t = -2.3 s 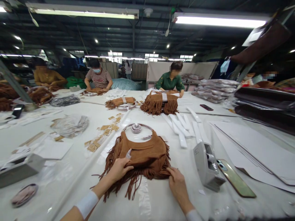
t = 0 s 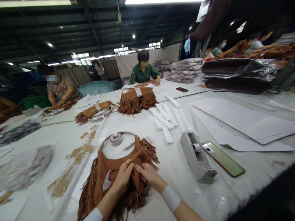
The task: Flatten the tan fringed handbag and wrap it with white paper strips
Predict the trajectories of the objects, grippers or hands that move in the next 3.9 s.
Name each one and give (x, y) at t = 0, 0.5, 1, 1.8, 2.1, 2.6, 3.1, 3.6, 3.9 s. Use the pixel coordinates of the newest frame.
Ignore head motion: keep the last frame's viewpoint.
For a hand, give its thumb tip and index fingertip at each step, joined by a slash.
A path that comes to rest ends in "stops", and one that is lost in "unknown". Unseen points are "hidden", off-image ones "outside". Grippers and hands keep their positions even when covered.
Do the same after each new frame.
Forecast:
tan fringed handbag: (121, 172) (126, 170) (127, 172) (124, 175) (123, 176) (122, 177) (123, 176) (123, 178) (120, 179)
left hand: (135, 163)/(135, 165) (131, 171)/(134, 175) (128, 172)/(129, 175) (138, 174)/(133, 179) (138, 176)/(135, 178) (116, 212)/(119, 185) (109, 220)/(100, 211) (84, 218)/(87, 218) (91, 205)/(86, 197)
right hand: (135, 164)/(140, 172) (150, 162)/(155, 169) (155, 164)/(160, 172) (151, 164)/(156, 174) (140, 179)/(142, 164) (136, 170)/(139, 172) (136, 181)/(133, 175) (140, 188)/(136, 179) (99, 192)/(107, 193)

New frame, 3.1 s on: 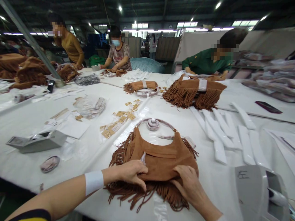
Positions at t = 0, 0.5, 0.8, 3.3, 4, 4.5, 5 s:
tan fringed handbag: (159, 161) (157, 163) (155, 162) (154, 169) (154, 164) (152, 167) (152, 164)
left hand: (146, 189)/(139, 175) (125, 170)/(126, 171) (129, 164)/(125, 155) (128, 164)/(129, 164) (132, 153)/(125, 153) (127, 149)/(125, 152) (128, 151)/(126, 154)
right hand: (175, 177)/(174, 170) (179, 187)/(176, 175) (146, 163)/(149, 167) (211, 169)/(201, 174) (189, 161)/(187, 166) (187, 160)/(187, 163) unknown

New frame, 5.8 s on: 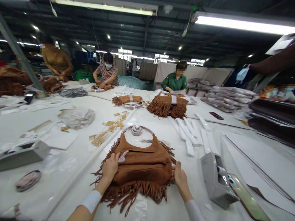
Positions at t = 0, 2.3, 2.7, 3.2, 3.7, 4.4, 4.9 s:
tan fringed handbag: (141, 163) (141, 164) (141, 163) (141, 162) (141, 165) (142, 159) (146, 153)
left hand: (118, 154)/(115, 159) (119, 152)/(117, 161) (119, 153)/(116, 159) (120, 155)/(116, 159) (122, 153)/(117, 157) (121, 153)/(117, 156) (122, 153)/(121, 155)
right hand: (178, 161)/(169, 170) (172, 162)/(167, 169) unknown

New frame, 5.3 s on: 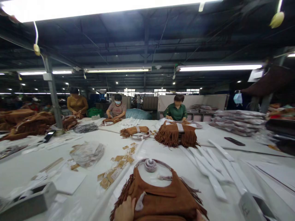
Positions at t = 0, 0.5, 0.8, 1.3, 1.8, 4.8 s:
tan fringed handbag: (161, 200) (158, 216) (157, 213) (157, 214) (155, 214) (154, 208)
left hand: (131, 199)/(130, 204) (132, 203)/(135, 199) outside/(154, 207) outside outside outside

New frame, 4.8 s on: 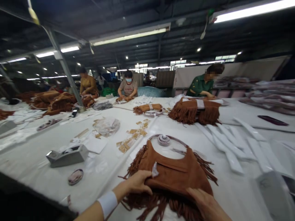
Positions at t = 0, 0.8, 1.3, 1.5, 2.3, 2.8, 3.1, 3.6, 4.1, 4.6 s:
tan fringed handbag: (168, 173) (170, 176) (170, 175) (170, 176) (169, 180) (168, 179) (168, 178) (168, 178) stops
left hand: (153, 198)/(152, 185) (151, 196)/(149, 188) (148, 184)/(148, 182) (149, 185)/(150, 184) (169, 208)/(172, 201) (167, 195)/(164, 195) (161, 185)/(154, 187) (159, 179)/(151, 180) (154, 179)/(149, 180) (153, 178)/(149, 178)

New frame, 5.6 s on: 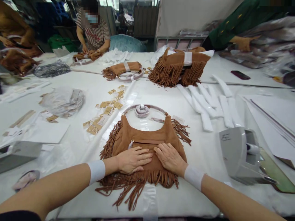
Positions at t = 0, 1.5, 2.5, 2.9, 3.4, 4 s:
white paper strip: (150, 198) (150, 198) (150, 198) (150, 198) (150, 198) (144, 119)
left hand: (144, 170)/(152, 160) (138, 180)/(152, 161) (137, 186)/(153, 162) (143, 171)/(149, 154) (149, 169)/(152, 151) (146, 165)/(150, 149)
right hand: (158, 152)/(155, 151) (174, 184)/(160, 179) (153, 165)/(147, 156) (155, 164)/(148, 153) (157, 157)/(150, 150) (146, 124)/(148, 125)

